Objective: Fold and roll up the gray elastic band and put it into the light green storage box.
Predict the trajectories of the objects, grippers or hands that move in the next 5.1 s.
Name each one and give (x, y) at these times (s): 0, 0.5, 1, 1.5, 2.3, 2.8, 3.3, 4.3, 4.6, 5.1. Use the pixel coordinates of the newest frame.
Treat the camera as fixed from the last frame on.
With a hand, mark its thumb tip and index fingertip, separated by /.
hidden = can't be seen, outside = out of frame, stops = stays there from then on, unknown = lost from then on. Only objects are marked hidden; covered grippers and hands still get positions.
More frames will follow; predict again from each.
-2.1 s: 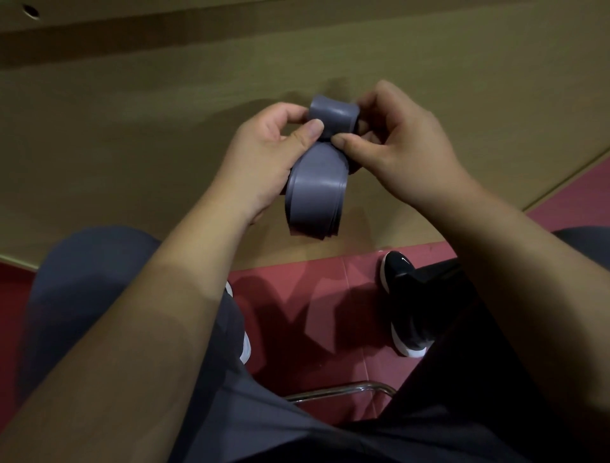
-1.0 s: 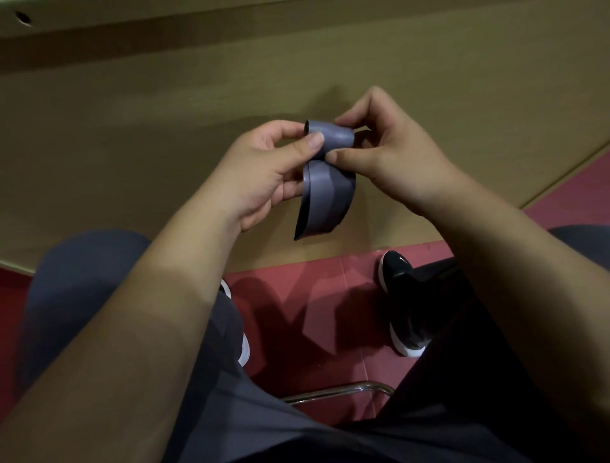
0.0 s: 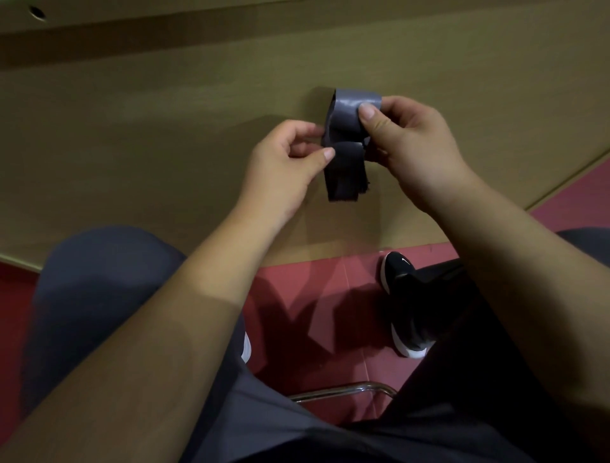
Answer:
gray elastic band: (348, 141) (343, 150) (346, 151) (348, 151) (346, 155) (339, 161) (339, 165) (333, 143) (331, 146) (335, 135)
left hand: (333, 153)/(322, 135) (330, 157)/(315, 156) (327, 155)/(323, 157) (329, 153)/(329, 149) (332, 157)/(323, 167) (331, 161)/(325, 175) (332, 136)/(339, 146) (319, 140)/(315, 122) (314, 149)/(307, 113) (321, 144)/(317, 117)
right hand: (363, 111)/(355, 116) (358, 119)/(353, 112) (364, 114)/(360, 113) (364, 107)/(357, 112) (356, 114)/(356, 116) (348, 135)/(356, 117) (351, 153)/(355, 116) (349, 144)/(346, 104) (347, 134)/(341, 116) (343, 155)/(349, 114)

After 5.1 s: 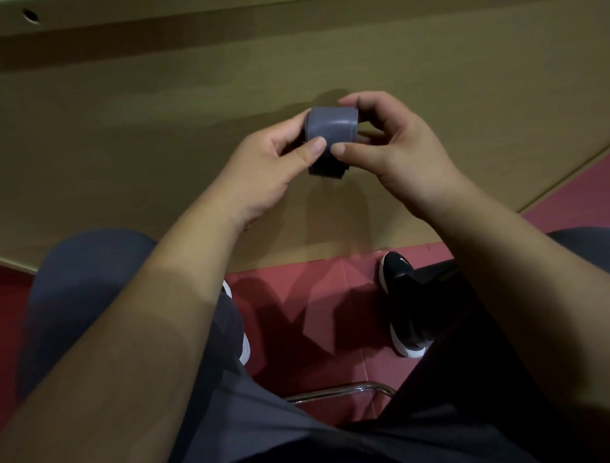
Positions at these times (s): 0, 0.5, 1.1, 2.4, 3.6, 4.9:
gray elastic band: (331, 136) (317, 146) (328, 163) (332, 151) (333, 145) (337, 150)
left hand: (316, 145)/(313, 118) (337, 170)/(316, 126) (314, 163)/(314, 143) (313, 146)/(315, 124) (319, 162)/(330, 131) (313, 113)/(334, 137)
right hand: (339, 156)/(344, 115) (334, 138)/(336, 134) (340, 158)/(338, 129) (338, 147)/(341, 120) (352, 118)/(347, 116) (346, 131)/(339, 127)

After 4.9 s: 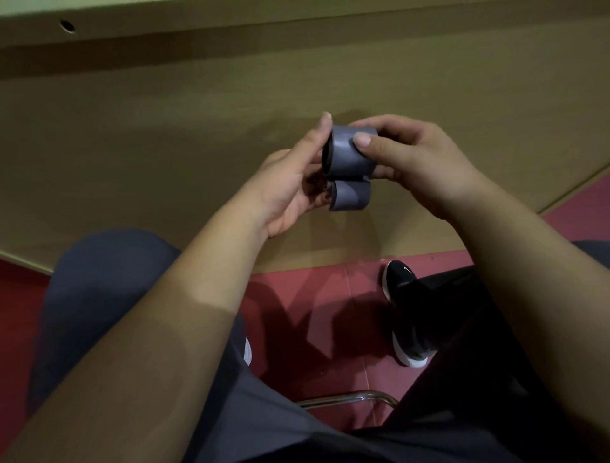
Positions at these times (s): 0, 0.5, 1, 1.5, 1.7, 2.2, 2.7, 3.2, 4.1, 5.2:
gray elastic band: (349, 158) (354, 138) (349, 155) (338, 160) (337, 154) (337, 150) outside outside outside outside
left hand: (328, 123)/(346, 146) (331, 163)/(333, 149) (338, 175)/(338, 149) (346, 177)/(346, 144) (333, 168)/(333, 148) (330, 158)/(337, 148) outside outside outside outside
right hand: (359, 141)/(351, 137) (375, 121)/(368, 134) (357, 153)/(353, 152) (354, 161)/(347, 155) (361, 152)/(353, 151) (363, 141)/(360, 161) outside outside outside outside

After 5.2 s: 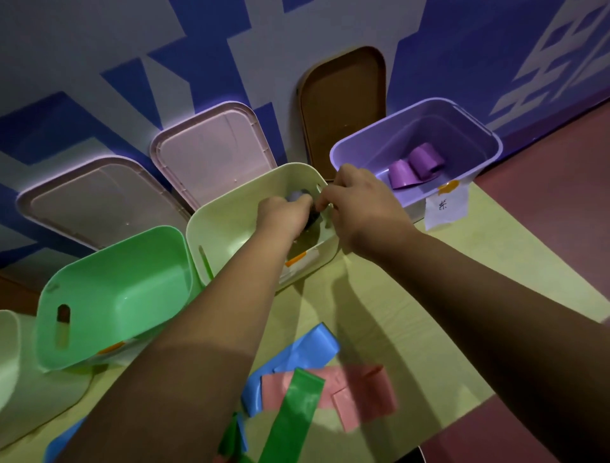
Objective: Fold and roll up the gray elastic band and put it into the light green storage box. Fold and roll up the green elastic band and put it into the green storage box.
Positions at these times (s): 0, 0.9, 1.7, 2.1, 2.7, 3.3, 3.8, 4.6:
gray elastic band: (305, 207) (307, 220) (295, 229) (295, 229) hidden hidden hidden hidden
narrow green elastic band: (120, 423) (120, 423) (120, 423) (120, 423) (120, 423) (120, 423) (120, 423) (142, 453)
left hand: (312, 197)/(305, 213) (308, 195)/(298, 219) (160, 431)/(174, 433) outside outside outside outside outside
right hand: (332, 205)/(321, 200) (333, 205)/(323, 204) (225, 385)/(210, 380) outside outside outside outside outside

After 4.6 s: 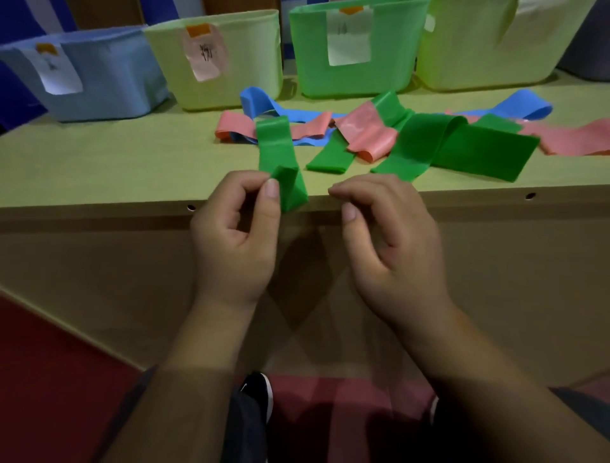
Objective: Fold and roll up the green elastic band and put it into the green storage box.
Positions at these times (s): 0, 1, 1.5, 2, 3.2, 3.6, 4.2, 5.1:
narrow green elastic band: (280, 162) (379, 337) (363, 303) (357, 297) (353, 291) (359, 297) (357, 295) (373, 291)
left hand: (265, 185)/(274, 193) (349, 293)/(362, 269) (352, 281)/(360, 265) (337, 266)/(344, 256) (344, 285)/(345, 267) (354, 295)/(355, 276) (354, 296)/(354, 285) (342, 262)/(345, 272)
right hand: (355, 210)/(342, 199) (379, 283)/(376, 282) (378, 274)/(377, 276) (375, 279)/(368, 277) (366, 281)/(365, 283) (364, 286)/(368, 286) (372, 275)/(377, 277) (411, 269)/(418, 273)

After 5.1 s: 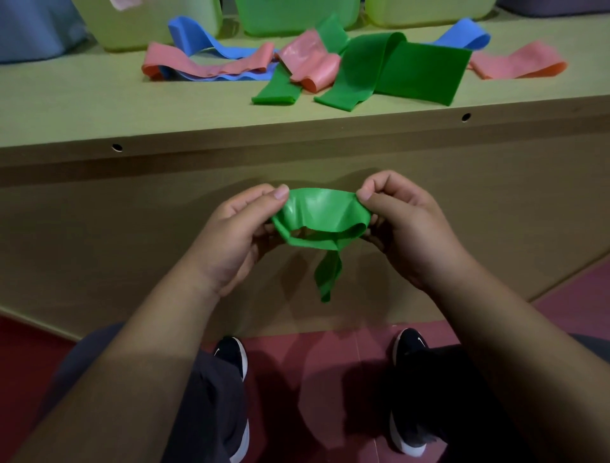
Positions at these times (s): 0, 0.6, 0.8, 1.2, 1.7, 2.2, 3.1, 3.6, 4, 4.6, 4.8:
narrow green elastic band: (322, 221) (314, 276) (313, 289) (285, 280) (330, 253) (389, 261) (381, 240) (391, 215) (406, 193) (397, 225) (391, 195)
wide green elastic band: (396, 70) (396, 70) (396, 70) (396, 70) (396, 70) (396, 70) (396, 70) (396, 70) (408, 55) (346, 100) (310, 104)
left hand: (290, 195)/(293, 206) (288, 262)/(294, 270) (296, 255)/(310, 253) (297, 241)/(312, 239) (319, 219)/(326, 204) (347, 202)/(348, 197) (359, 179)/(367, 172) (351, 100)/(335, 89) (354, 27)/(352, 45) (269, 34)/(305, 24) (214, 26)/(237, 28)
right hand: (359, 201)/(365, 202) (348, 239)/(354, 248) (333, 267)/(336, 279) (334, 257)/(326, 256) (344, 220)/(342, 220) (377, 205)/(371, 208) (379, 187)/(376, 180) (406, 151)/(405, 146) (420, 133)/(424, 128) (406, 154)/(402, 150) (416, 120)/(416, 115)

